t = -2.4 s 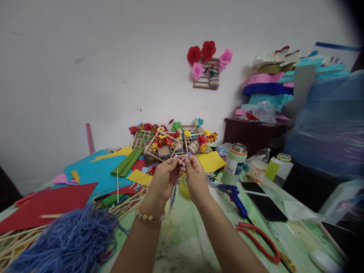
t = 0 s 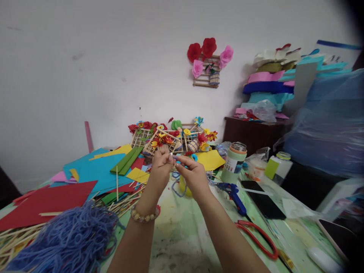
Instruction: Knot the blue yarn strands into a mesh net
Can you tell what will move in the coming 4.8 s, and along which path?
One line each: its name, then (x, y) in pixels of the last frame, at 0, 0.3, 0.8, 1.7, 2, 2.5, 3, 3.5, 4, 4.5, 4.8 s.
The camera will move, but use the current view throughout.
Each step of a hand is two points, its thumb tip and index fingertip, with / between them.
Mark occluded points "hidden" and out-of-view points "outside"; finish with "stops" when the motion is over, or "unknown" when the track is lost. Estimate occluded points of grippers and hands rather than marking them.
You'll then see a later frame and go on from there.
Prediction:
blue yarn strand: (175, 163) (175, 162) (180, 158) (181, 161) (182, 162) (183, 163) (185, 162) (183, 164) (187, 161) stops
left hand: (174, 157)/(174, 162) (176, 158)/(176, 164) (177, 155)/(173, 154) (176, 159)/(179, 156) (177, 160)/(180, 154) (180, 160)/(182, 160) (183, 168)/(180, 173) (176, 180)/(173, 179) (188, 169)/(186, 167) (183, 157)/(180, 154) (191, 160)/(191, 164)
right hand: (175, 164)/(172, 156) (176, 163)/(174, 158) (183, 158)/(183, 155) (181, 165)/(180, 161) (184, 164)/(182, 161) (183, 163)/(183, 160) (185, 162)/(184, 164) (186, 162)/(184, 163) (189, 159)/(188, 160) stops

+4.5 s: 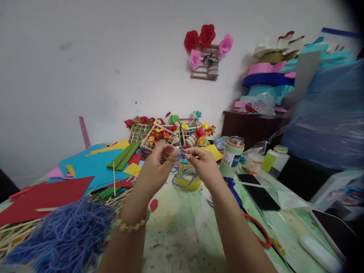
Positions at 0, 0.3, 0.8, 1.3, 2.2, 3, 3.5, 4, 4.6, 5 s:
blue yarn strand: (182, 155) (181, 154) (181, 156) (186, 157) (193, 152) (198, 153) (196, 154) (196, 154) (199, 157) (204, 157)
left hand: (178, 151)/(175, 148) (187, 154)/(187, 158) (177, 150)/(174, 164) (181, 154)/(183, 153) (185, 156)/(183, 160) (194, 158)/(192, 164) (188, 158)/(184, 170) (186, 157)/(178, 172) (194, 161)/(188, 174) (184, 168)/(180, 181)
right hand: (184, 155)/(183, 155) (184, 155)/(182, 153) (185, 154)/(187, 164) (190, 150)/(192, 160) (199, 143)/(203, 155) (202, 141)/(204, 153) (204, 139)/(206, 151) (207, 138)/(208, 150) (206, 145)/(211, 152) (225, 142)/(232, 147)

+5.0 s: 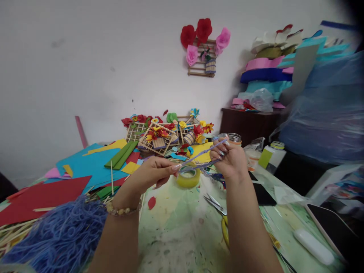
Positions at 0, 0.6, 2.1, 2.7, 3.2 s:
blue yarn strand: (199, 155) (191, 156) (184, 151) (202, 170) (202, 167)
left hand: (179, 166)/(175, 179) (168, 167)/(163, 180) (176, 151)/(173, 165) (205, 180)/(204, 191) (205, 173)/(200, 188)
right hand: (221, 139)/(228, 144) (208, 145)/(215, 147) (190, 143)/(200, 154) (202, 151)/(207, 164) (208, 151)/(211, 163)

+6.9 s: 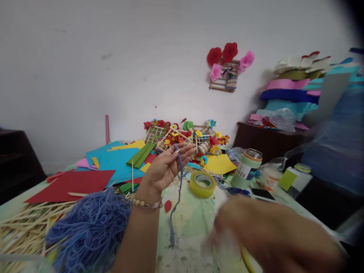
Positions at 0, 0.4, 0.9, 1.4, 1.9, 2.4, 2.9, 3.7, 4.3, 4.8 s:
blue yarn strand: (180, 186) (185, 175) (197, 173) (196, 165) (197, 161) (194, 158) (199, 167) (205, 167) (215, 169) (213, 170)
left hand: (178, 152)/(184, 143) (172, 150)/(176, 139) (202, 158)/(205, 167) (189, 146)/(187, 157) (175, 143)/(174, 150) (164, 139)/(163, 146) (204, 177)/(201, 154) (209, 174)/(204, 159) (219, 179)/(215, 184) (206, 181)/(203, 183)

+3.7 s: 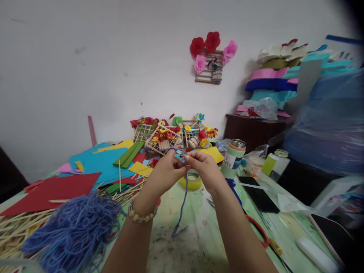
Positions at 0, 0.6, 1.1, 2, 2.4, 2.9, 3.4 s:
blue yarn strand: (185, 161) (194, 161) (193, 163) (187, 169) (195, 173) (195, 158) (190, 151)
left hand: (189, 167)/(186, 153) (197, 171)/(194, 176) (185, 174)/(184, 176) (168, 157)/(166, 165) (202, 164)/(200, 165) (190, 169)/(185, 174) (168, 154)/(165, 162)
right hand: (185, 156)/(186, 159) (202, 144)/(201, 145) (209, 144)/(210, 143) (208, 143)/(208, 143) (199, 145)/(198, 145) (217, 141)/(217, 141) (224, 140)/(224, 139)

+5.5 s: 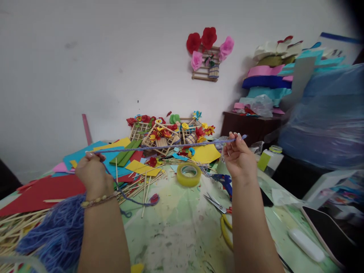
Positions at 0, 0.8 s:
left hand: (92, 151)/(99, 155) (100, 151)/(93, 152)
right hand: (237, 137)/(237, 136) (246, 139)/(246, 140)

